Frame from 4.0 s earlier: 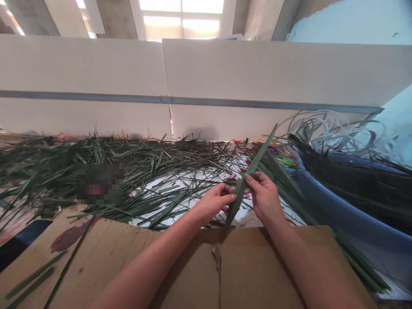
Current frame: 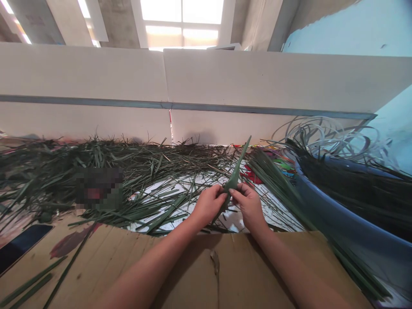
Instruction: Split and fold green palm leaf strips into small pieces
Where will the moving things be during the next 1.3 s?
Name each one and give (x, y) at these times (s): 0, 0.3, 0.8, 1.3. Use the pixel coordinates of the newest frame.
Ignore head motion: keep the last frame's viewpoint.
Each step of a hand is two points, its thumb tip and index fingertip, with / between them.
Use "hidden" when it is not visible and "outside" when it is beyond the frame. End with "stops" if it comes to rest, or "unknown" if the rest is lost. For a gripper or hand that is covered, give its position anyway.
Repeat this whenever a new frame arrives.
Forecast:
long green palm leaf strip: (235, 175) (238, 174) (248, 181) (248, 176)
left hand: (225, 195)/(224, 200) (224, 193)/(222, 199) (233, 202)/(228, 208) (233, 196)/(228, 199)
right hand: (229, 190)/(230, 190) (228, 191)/(229, 189) (247, 182)/(248, 182) (240, 182)/(241, 183)

